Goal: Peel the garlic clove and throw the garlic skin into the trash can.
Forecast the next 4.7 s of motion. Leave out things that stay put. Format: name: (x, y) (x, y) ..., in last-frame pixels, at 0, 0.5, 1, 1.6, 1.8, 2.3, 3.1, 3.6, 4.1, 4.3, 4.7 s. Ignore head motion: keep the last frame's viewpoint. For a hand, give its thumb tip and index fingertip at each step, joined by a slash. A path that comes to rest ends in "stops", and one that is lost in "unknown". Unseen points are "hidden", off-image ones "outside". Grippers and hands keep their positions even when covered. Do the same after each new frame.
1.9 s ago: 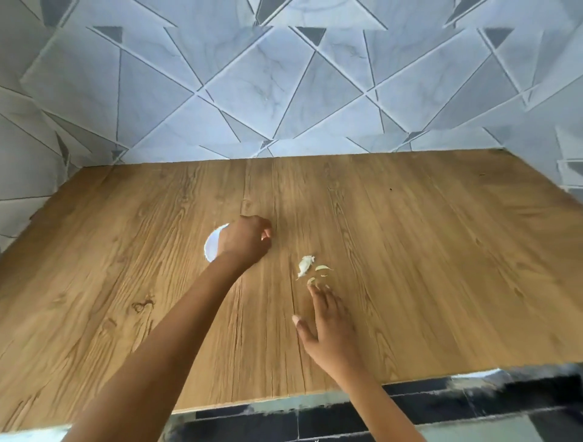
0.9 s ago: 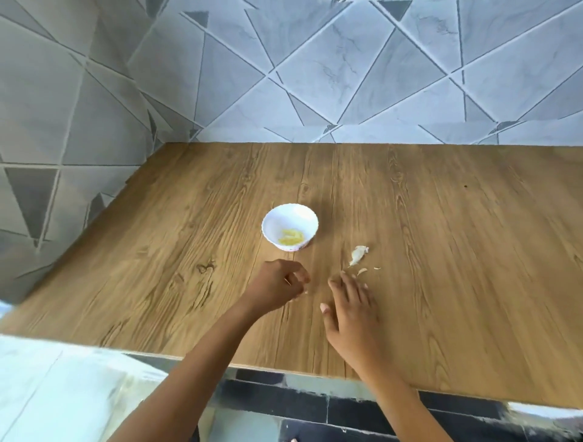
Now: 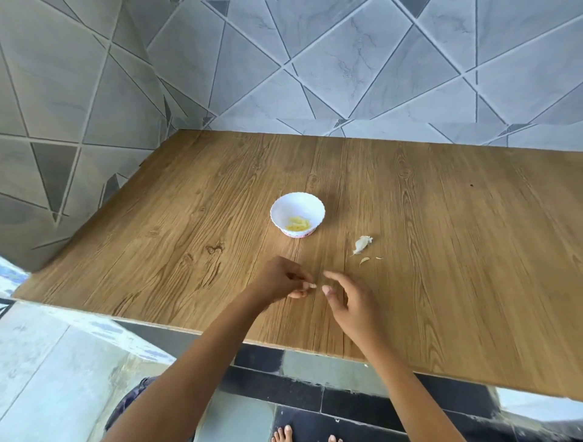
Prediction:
slender garlic clove: (312, 286) (317, 284) (312, 279) (311, 279) (311, 277) (310, 276) (314, 269) (317, 271) (314, 272) (315, 273) (312, 269)
left hand: (308, 287)/(310, 285) (315, 281)/(316, 281) (308, 277)/(308, 281) (306, 277)/(307, 281) (306, 274)/(309, 279) (305, 274)/(305, 280) (303, 262)/(301, 271) (313, 272)/(313, 270) (309, 273)/(309, 272) (308, 273)/(310, 276) (306, 272)/(307, 269)
right hand: (321, 289)/(322, 276) (319, 283)/(315, 291) (321, 287)/(318, 288) (315, 284)/(310, 284) (314, 282)/(312, 285) (314, 280)/(314, 277) (321, 273)/(318, 274) (322, 276)/(320, 271) (319, 282)/(317, 275) (321, 280)/(319, 279) (322, 279)/(325, 285)

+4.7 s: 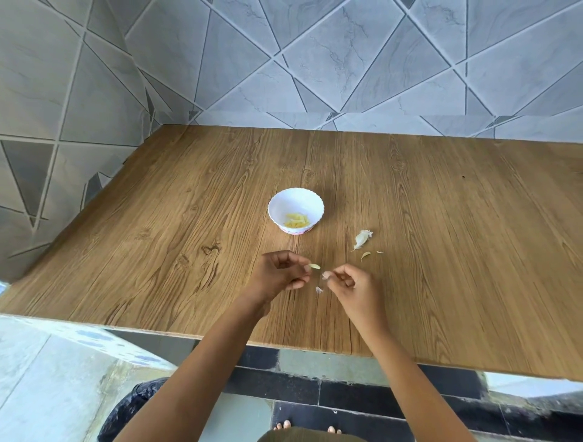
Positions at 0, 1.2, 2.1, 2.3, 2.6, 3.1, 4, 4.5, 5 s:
slender garlic clove: (315, 266) (259, 247) stops
papery garlic skin pieces: (319, 289) (319, 289) (381, 293) (390, 296) (389, 297) (389, 296) (354, 287) (361, 284) (367, 289)
left hand: (310, 269)/(310, 266) (307, 273)/(317, 264) (371, 283)/(386, 282) (376, 281)/(388, 279) (374, 280)/(393, 277) (340, 280)/(342, 280) (331, 274)/(346, 275) (297, 268)/(311, 266) (315, 291)/(322, 295)
right hand: (325, 275)/(328, 282) (356, 292)/(363, 277) (376, 265)/(375, 267) (382, 267)/(371, 265) (379, 269)/(372, 264) (385, 271)/(369, 265) (347, 262)/(335, 259) (359, 260)/(341, 255) (365, 264)/(347, 258)

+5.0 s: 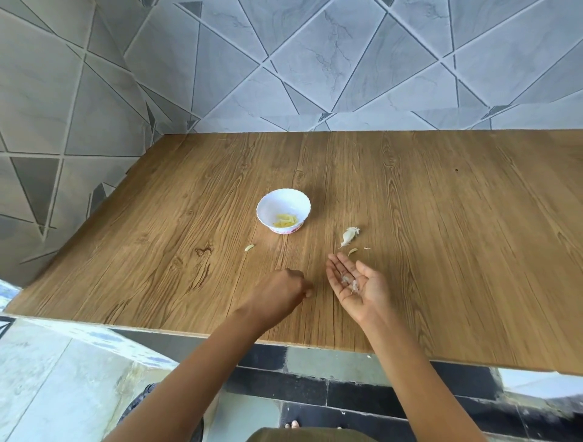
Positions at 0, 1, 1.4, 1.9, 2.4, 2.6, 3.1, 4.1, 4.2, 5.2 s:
papery garlic skin pieces: (352, 284) (333, 282) (400, 302) (307, 295) (123, 387) (103, 402) (149, 404) hidden hidden hidden
left hand: (301, 288)/(308, 292) (315, 257)/(324, 255) (359, 249)/(364, 247) (242, 297)/(244, 290) outside outside outside/(116, 440) (146, 434)/(141, 433) (131, 437)/(124, 434) (258, 301)/(250, 279)
right hand: (350, 260)/(331, 255) (333, 257)/(319, 255) (402, 277)/(383, 266) (299, 273)/(279, 274) (92, 381)/(69, 398) (73, 394)/(51, 410) (132, 400)/(130, 410) (140, 407)/(146, 409) (141, 410)/(146, 399) (317, 292)/(321, 271)

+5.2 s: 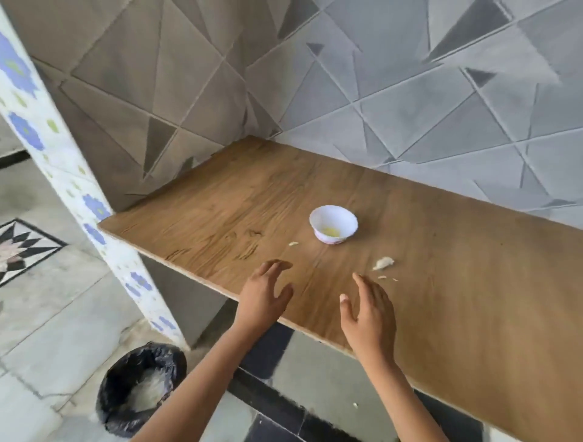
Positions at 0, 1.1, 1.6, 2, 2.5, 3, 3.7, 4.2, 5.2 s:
small garlic clove: (382, 277) (382, 277) (380, 275) (379, 272) hidden hidden (335, 278) stops
left hand: (293, 283)/(292, 264) (327, 224)/(335, 226) (384, 268)/(386, 269) (375, 275)/(373, 275) (323, 287)/(327, 288) (328, 287)/(327, 285) (334, 275)/(332, 280) (335, 271)/(330, 279) (323, 276)/(324, 274)
right hand: (345, 293)/(352, 280) (382, 307)/(392, 298) (385, 305)/(391, 304) (383, 312)/(388, 308) (350, 298)/(361, 283) (352, 298)/(356, 288) (338, 281)/(334, 283) (339, 276)/(338, 278) (338, 279)/(339, 274)

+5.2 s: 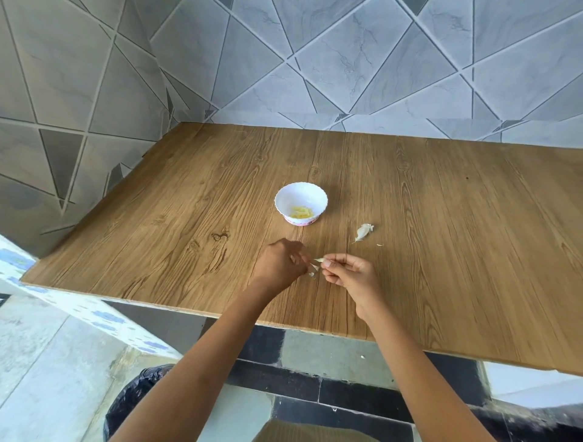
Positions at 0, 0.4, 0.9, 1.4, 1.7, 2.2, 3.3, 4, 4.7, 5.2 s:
left hand: (307, 264)/(307, 262) (314, 259)/(318, 263) (301, 260)/(308, 261) (317, 256)/(318, 259) (315, 256)/(315, 267) (315, 255)/(316, 257) (314, 257)/(316, 264) (312, 262)/(314, 268) (307, 256)/(308, 263) (309, 260)/(311, 258)
right hand: (323, 264)/(322, 259) (324, 261)/(321, 260) (325, 261)/(322, 254) (327, 258)/(324, 259) (335, 258)/(330, 265) (322, 260)/(318, 261) (325, 267)/(324, 264) (321, 263)/(320, 267) (313, 266)/(313, 257) (315, 261)/(314, 263)

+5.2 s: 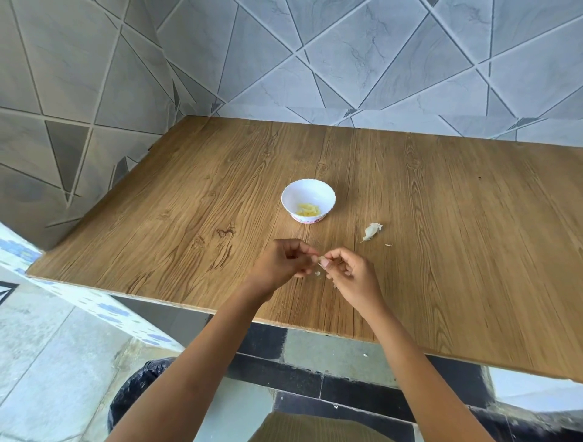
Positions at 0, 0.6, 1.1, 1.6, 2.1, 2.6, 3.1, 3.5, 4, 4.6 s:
small garlic clove: (320, 259) (285, 242) (284, 242) (284, 242) (284, 242) (284, 242) (284, 242) (284, 242) (284, 242) hidden
papery garlic skin flakes: (318, 273) (318, 273) (318, 273) (348, 282) (378, 290) (375, 289) (386, 294) (347, 285) (182, 345) (106, 385)
left hand: (316, 259)/(318, 257) (274, 238)/(281, 234) (323, 270)/(334, 265) (327, 271)/(335, 272) (361, 277)/(376, 282) (298, 250)/(316, 249) (334, 274)/(346, 272) (319, 264)/(329, 259) (115, 390)/(118, 379) (67, 416)/(66, 408)
right hand: (322, 260)/(321, 263) (348, 285)/(353, 269) (360, 286)/(362, 267) (371, 275)/(364, 258) (362, 268)/(370, 267) (369, 261)/(351, 254) (384, 265)/(364, 256) (346, 255)/(329, 251) (166, 321)/(139, 335) (104, 366)/(90, 383)

